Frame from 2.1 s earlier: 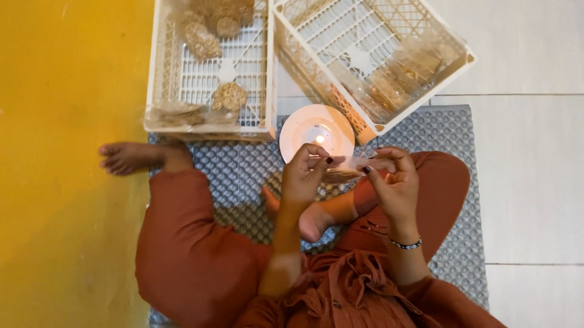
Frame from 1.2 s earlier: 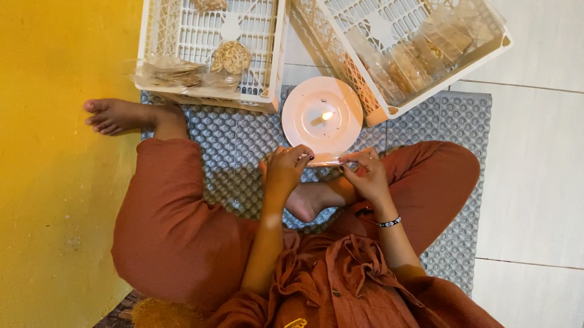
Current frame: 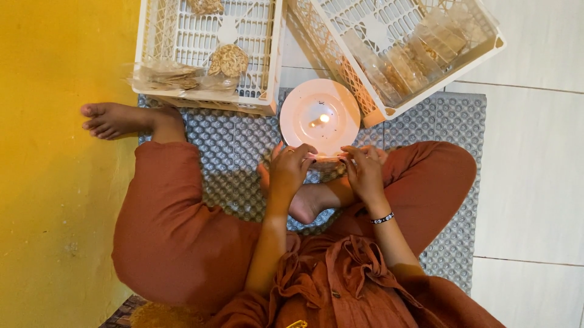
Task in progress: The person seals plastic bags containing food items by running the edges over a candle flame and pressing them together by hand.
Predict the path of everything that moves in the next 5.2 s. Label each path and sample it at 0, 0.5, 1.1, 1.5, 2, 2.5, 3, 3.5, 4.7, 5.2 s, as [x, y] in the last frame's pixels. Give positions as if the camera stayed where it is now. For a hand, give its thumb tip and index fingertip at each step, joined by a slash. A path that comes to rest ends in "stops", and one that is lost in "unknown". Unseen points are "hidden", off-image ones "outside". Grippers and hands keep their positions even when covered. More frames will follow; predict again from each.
clear plastic bag of round crackers: [327, 161] [332, 162] [336, 164] [337, 165] [346, 166] [346, 171] [339, 165] [340, 159] [341, 164] [336, 166]
left hand: [314, 160]/[315, 154] [327, 166]/[328, 151] [329, 160]/[328, 158] [323, 155]/[325, 155] [288, 143]/[292, 145] [339, 161]/[341, 158] [335, 161]/[335, 160] [333, 162]/[333, 162] [333, 165]/[336, 165] [329, 154]/[331, 150]
right hand: [344, 158]/[344, 151] [338, 162]/[339, 159] [345, 164]/[344, 162] [354, 169]/[353, 166] [369, 164]/[368, 162] [359, 163]/[355, 160] [345, 160]/[343, 159] [352, 148]/[347, 147] [353, 157]/[349, 156] [356, 147]/[347, 140]

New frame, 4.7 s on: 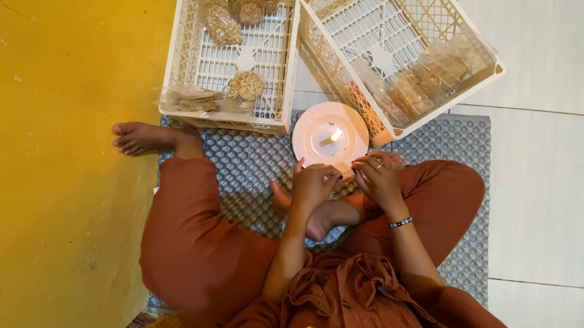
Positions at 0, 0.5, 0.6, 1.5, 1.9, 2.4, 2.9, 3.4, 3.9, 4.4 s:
clear plastic bag of round crackers: [345, 175] [340, 177] [338, 177] [339, 168] stops
left hand: [337, 176]/[340, 176] [333, 166]/[335, 162] [333, 165]/[335, 162] [333, 151]/[334, 152] [331, 149]/[332, 149] stops
right hand: [356, 169]/[353, 168] [359, 159]/[350, 153] [355, 156]/[346, 152] [348, 142]/[346, 146] [348, 137]/[346, 142] [346, 139]/[343, 143] [344, 140]/[340, 145] [341, 141]/[337, 145] [346, 140]/[343, 145] [345, 139]/[342, 143]

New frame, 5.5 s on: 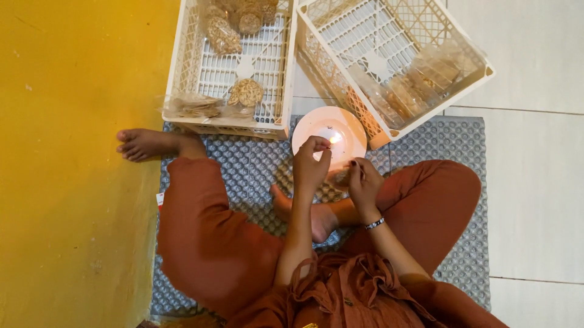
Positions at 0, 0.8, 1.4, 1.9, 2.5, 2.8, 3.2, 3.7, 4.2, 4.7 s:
clear plastic bag of round crackers: [339, 175] [375, 215] [368, 215] [370, 217] [364, 207] [359, 198] [354, 189] [338, 187] [331, 180] [332, 176]
left hand: [328, 153]/[330, 146] [381, 216]/[384, 215] [379, 215]/[383, 213] [386, 221]/[385, 203] [404, 233]/[381, 178] [379, 187]/[364, 160] [357, 179]/[357, 173] [340, 169]/[339, 169] [328, 163]/[326, 161] [324, 160]/[322, 160]
right hand: [357, 157]/[349, 162] [391, 205]/[380, 206] [384, 215]/[378, 212] [382, 223]/[377, 210] [391, 233]/[377, 205] [375, 189]/[367, 194] [372, 174]/[364, 177] [347, 167]/[345, 166] [341, 155]/[339, 157] [339, 150]/[338, 153]

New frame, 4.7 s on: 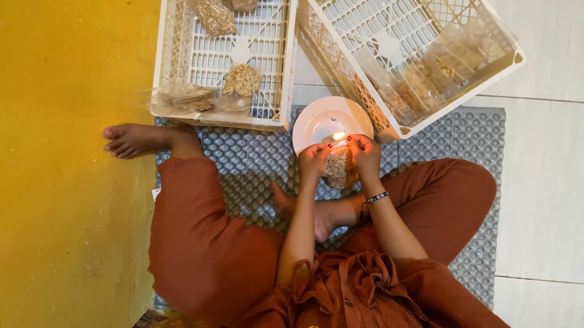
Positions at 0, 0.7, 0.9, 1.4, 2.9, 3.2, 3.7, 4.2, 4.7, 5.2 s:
clear plastic bag of round crackers: [339, 164] [338, 164] [338, 163] [336, 165] [376, 186] [373, 203] [366, 220] [370, 213] [372, 220] [365, 211]
left hand: [331, 147]/[330, 147] [331, 145]/[330, 143] [333, 145]/[331, 145] [328, 146]/[326, 144] [370, 181]/[371, 170] [367, 212]/[363, 206] [351, 226]/[346, 229] [350, 222]/[345, 228] [350, 229]/[348, 229] [345, 225]/[281, 187]
right hand: [349, 138]/[347, 140] [349, 135]/[348, 137] [349, 135]/[348, 137] [345, 136]/[344, 138] [409, 174]/[402, 172] [418, 200]/[404, 196] [378, 240]/[378, 211] [385, 269]/[477, 153] [382, 290]/[539, 177] [379, 222]/[425, 178]

